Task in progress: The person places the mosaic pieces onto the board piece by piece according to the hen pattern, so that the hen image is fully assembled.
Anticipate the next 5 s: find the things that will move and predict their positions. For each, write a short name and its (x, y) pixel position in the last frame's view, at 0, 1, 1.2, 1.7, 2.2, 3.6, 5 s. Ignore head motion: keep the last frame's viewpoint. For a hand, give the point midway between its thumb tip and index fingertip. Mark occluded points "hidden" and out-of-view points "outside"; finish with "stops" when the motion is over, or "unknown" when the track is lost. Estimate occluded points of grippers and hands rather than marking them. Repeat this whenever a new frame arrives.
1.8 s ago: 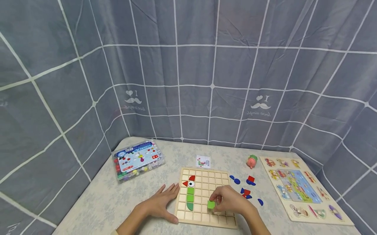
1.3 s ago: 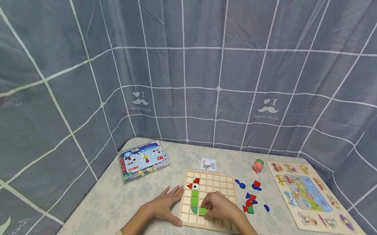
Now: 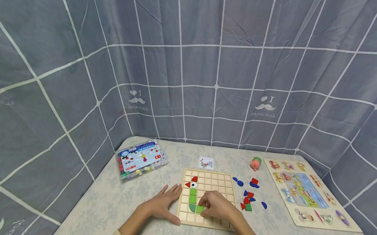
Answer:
red triangle tile: (243, 206) (243, 206) (243, 206) (243, 206) (242, 205) (241, 206) (215, 208)
right hand: (197, 213) (198, 213) (198, 213) (214, 210) (238, 208) (239, 208) (214, 211)

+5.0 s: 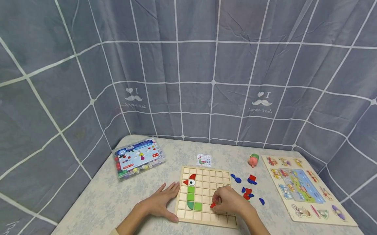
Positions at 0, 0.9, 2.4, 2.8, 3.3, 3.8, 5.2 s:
red triangle tile: (213, 205) (197, 214) stops
right hand: (212, 208) (195, 218) (196, 220) (214, 208) (240, 199) (242, 200) (238, 200)

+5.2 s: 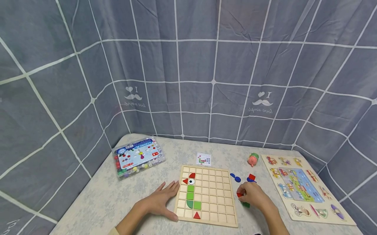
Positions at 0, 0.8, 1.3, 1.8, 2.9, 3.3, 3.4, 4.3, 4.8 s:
right hand: (237, 199) (244, 205) stops

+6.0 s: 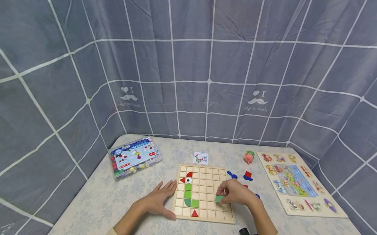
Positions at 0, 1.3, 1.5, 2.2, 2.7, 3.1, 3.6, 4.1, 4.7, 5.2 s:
dark green quarter-circle tile: (219, 198) (203, 204) stops
right hand: (216, 202) (200, 206) (200, 206) (199, 206) (200, 206) (200, 207) (200, 206) (200, 206) (200, 206) (216, 199)

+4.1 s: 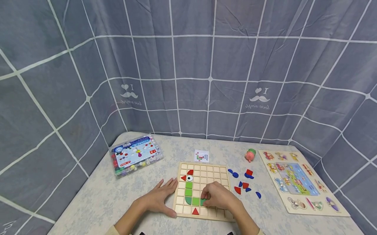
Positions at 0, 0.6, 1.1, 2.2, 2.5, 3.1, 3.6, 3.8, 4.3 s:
red quarter-circle tile: (238, 190) (238, 190) hidden (238, 190) (238, 190) (236, 190) (217, 190) (209, 191) (197, 194)
right hand: (201, 204) (201, 205) (217, 197) (237, 193) (237, 194) (235, 193) (216, 193) (208, 194) (195, 197)

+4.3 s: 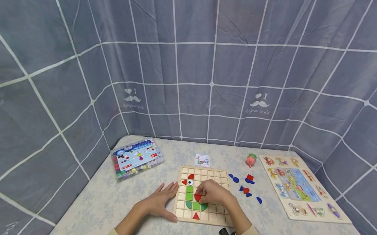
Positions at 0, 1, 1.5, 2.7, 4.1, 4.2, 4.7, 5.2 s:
right hand: (196, 200) (195, 200) (196, 199) (220, 189) (248, 178) (249, 178) (249, 178) (246, 180)

